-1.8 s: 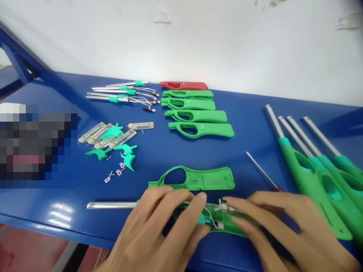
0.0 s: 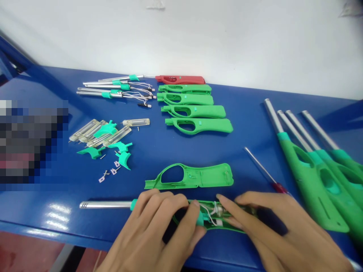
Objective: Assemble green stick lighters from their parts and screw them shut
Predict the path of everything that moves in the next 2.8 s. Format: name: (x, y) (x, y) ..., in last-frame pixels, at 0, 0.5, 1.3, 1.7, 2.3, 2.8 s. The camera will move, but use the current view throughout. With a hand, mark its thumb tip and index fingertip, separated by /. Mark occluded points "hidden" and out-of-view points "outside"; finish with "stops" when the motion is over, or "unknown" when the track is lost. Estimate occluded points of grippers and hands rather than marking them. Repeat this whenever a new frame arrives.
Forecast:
left hand: (195, 221)/(199, 205) (193, 223)/(197, 205) (194, 222)/(198, 207) (189, 222)/(215, 210) (182, 223)/(210, 211) (130, 214)/(160, 204)
right hand: (249, 220)/(224, 199) (242, 243)/(220, 202) (243, 246)/(217, 203) (239, 226)/(221, 199) (246, 219)/(224, 210) (246, 229)/(225, 209)

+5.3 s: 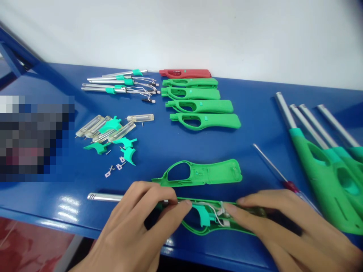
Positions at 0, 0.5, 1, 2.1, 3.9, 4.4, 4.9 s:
left hand: (152, 208)/(190, 205) (151, 212)/(190, 204) (152, 210)/(189, 203) (151, 211)/(189, 206) (176, 225)/(196, 214) (173, 218)/(190, 211) (150, 214)/(169, 208)

